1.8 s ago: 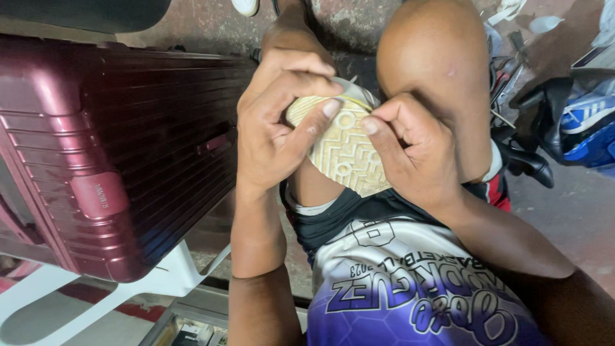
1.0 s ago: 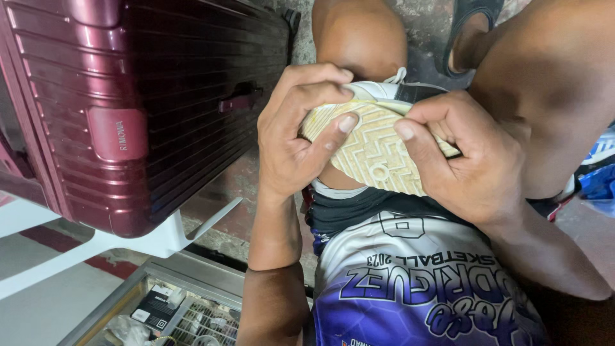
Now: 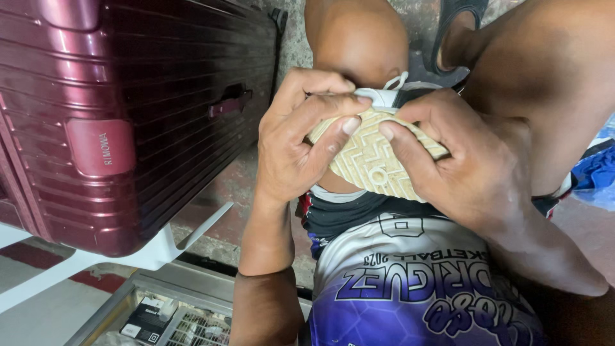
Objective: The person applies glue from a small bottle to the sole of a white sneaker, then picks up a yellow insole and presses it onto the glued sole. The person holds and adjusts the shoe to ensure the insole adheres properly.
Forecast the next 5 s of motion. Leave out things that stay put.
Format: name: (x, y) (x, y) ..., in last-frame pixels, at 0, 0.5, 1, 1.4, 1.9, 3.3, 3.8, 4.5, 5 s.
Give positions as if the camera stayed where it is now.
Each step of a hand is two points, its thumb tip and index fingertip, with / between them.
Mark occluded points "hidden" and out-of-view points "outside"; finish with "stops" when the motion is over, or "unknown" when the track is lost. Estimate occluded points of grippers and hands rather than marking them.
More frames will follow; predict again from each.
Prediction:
white sneaker: (382, 101) (377, 91) (366, 91) (376, 104) (385, 119) (384, 111) (433, 72) (549, 94) (518, 123)
yellowish rubber sole: (375, 152) (378, 145) (374, 149) (386, 123) (387, 109) (383, 100) (421, 133) (558, 164) (554, 155)
left hand: (357, 118)/(363, 97) (346, 127)/(342, 86) (286, 126)/(329, 78) (320, 137)/(331, 56) (332, 137)/(331, 35) (336, 103)/(332, 29) (304, 118)/(281, 48) (402, 172)/(387, 148) (435, 190)/(425, 171)
right hand: (385, 125)/(402, 116) (410, 114)/(433, 109) (407, 116)/(437, 108) (426, 83)/(445, 84) (370, 154)/(446, 96) (376, 96)/(439, 76) (511, 198)/(502, 174) (535, 160)/(575, 122) (540, 156)/(575, 124)

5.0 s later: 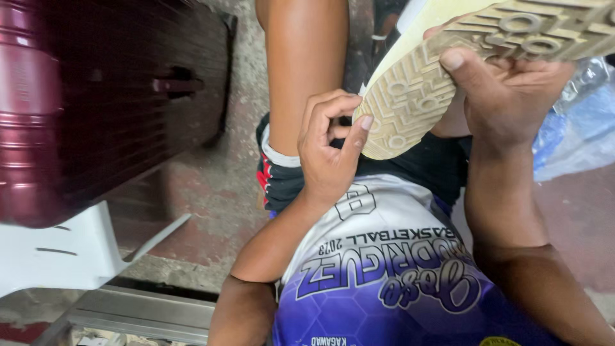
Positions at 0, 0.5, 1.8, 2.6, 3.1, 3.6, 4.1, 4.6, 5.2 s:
white sneaker: (428, 24) (399, 43) (373, 51) (391, 24) (378, 9) (379, 4) (384, 5) outside outside
yellowish rubber sole: (461, 50) (450, 76) (402, 79) (387, 91) (376, 72) (376, 65) (383, 74) (413, 53) (404, 34)
left hand: (371, 115)/(359, 94) (360, 107)/(354, 99) (345, 100)/(340, 82) (361, 70)/(371, 54) (359, 62)/(353, 51) (361, 61)/(353, 49) (366, 61)/(359, 50) (378, 92)/(363, 50) (362, 63)/(349, 15)
right hand: (450, 51)/(472, 16) (436, 55)/(462, 39) (376, 71)/(405, 62) (381, 96)/(414, 59) (400, 84)/(411, 83) (389, 94)/(408, 84) (393, 90)/(409, 74) (419, 58)/(436, 43) (418, 41)/(448, 35)

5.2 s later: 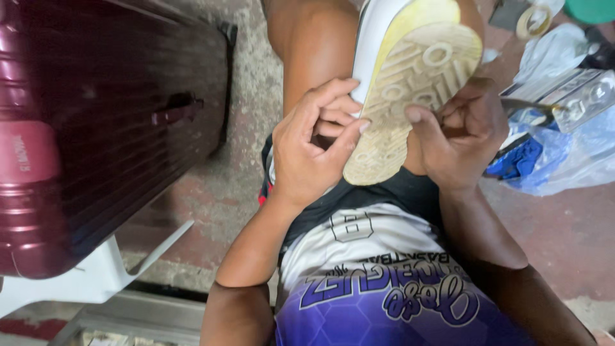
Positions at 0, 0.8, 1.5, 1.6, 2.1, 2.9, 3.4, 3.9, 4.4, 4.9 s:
white sneaker: (382, 34) (407, 42) (414, 46) (412, 48) (411, 47) (381, 56) (370, 54) (359, 60) (359, 63) (353, 70)
yellowish rubber sole: (404, 96) (408, 121) (406, 130) (405, 129) (409, 126) (387, 135) (385, 134) (379, 134) (371, 138) (362, 138)
left hand: (363, 123)/(349, 82) (390, 95)/(387, 82) (394, 95)/(392, 81) (391, 96)/(387, 88) (395, 96)/(391, 78) (390, 102)/(383, 80) (378, 91)/(375, 82) (367, 92)/(360, 86) (366, 110)/(367, 79) (359, 105)/(355, 85)
right hand: (418, 100)/(448, 94) (449, 94)/(457, 91) (430, 93)/(454, 88) (430, 93)/(455, 88) (433, 90)/(452, 90) (389, 108)/(414, 102) (390, 93)/(412, 94) (383, 91)/(403, 91) (367, 112)/(387, 101) (362, 111)/(380, 105)

